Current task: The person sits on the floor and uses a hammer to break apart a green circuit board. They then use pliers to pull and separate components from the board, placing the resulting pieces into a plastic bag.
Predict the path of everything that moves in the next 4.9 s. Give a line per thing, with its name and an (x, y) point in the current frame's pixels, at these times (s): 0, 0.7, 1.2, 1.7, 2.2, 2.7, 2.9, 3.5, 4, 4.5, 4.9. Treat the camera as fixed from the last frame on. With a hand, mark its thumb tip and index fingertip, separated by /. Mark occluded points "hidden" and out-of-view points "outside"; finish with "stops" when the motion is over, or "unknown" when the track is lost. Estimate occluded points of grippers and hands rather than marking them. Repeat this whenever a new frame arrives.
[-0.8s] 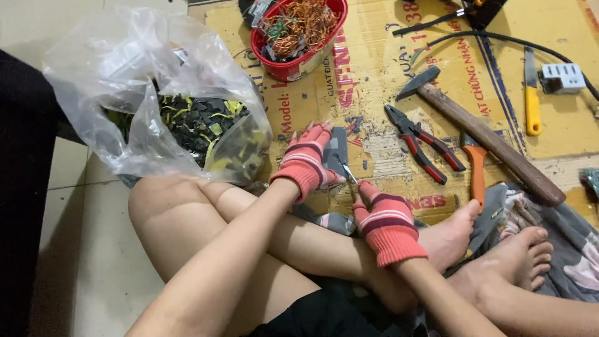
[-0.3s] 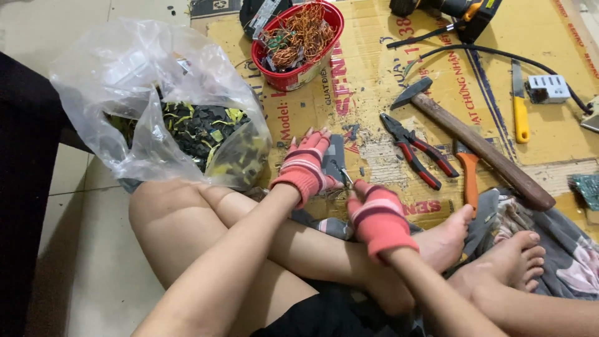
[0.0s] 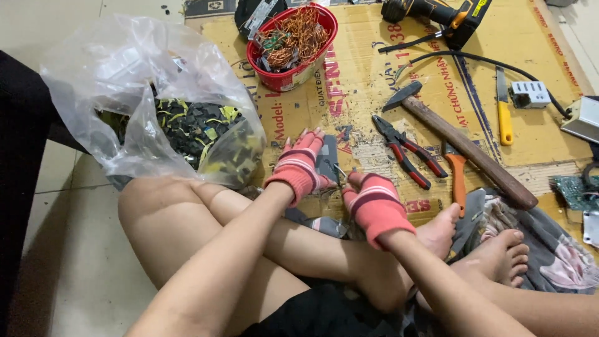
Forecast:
flat gray rectangular plate: (328, 159) (329, 158) (330, 160) (328, 158) (331, 157) (225, 97) (59, 88) outside (11, 35) outside (212, 145)
left hand: (330, 183)/(322, 135) (333, 181)/(322, 135) (337, 184)/(322, 133) (337, 183)/(321, 134) (331, 177)/(329, 139) (220, 121)/(219, 75) (51, 142)/(61, 28) outside (6, 109)/outside outside (193, 179)/(211, 111)
right hand: (347, 188)/(348, 179) (343, 183)/(347, 173) (348, 185)/(348, 174) (344, 181)/(346, 170) (324, 177)/(324, 154) (243, 139)/(222, 99) (104, 150)/(69, 91) outside (74, 104)/(20, 15) (58, 149)/outside (235, 178)/(219, 149)

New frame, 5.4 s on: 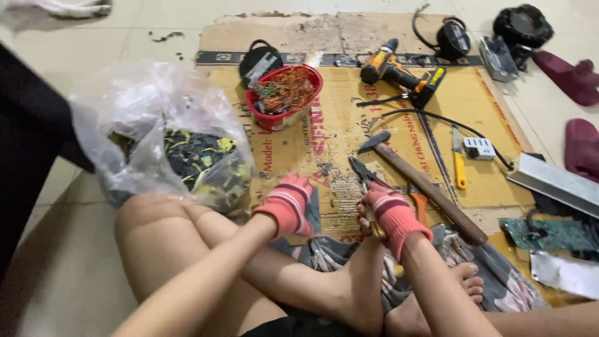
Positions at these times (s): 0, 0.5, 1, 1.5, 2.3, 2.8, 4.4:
screwdriver with yellowish handle: (374, 223) (253, 172) (249, 155) (344, 217) (329, 205) (335, 204) (331, 237)
left hand: (311, 234)/(308, 193) (300, 228)/(297, 203) (303, 203)/(305, 199) (317, 222)/(307, 190) (318, 232)/(310, 197) (307, 232)/(313, 190) (310, 232)/(314, 186)
right hand: (362, 201)/(363, 185) (234, 158)/(227, 155) (243, 129)/(237, 138) (332, 209)/(333, 214) (315, 212)/(321, 205) (329, 212)/(332, 206) (339, 234)/(364, 209)

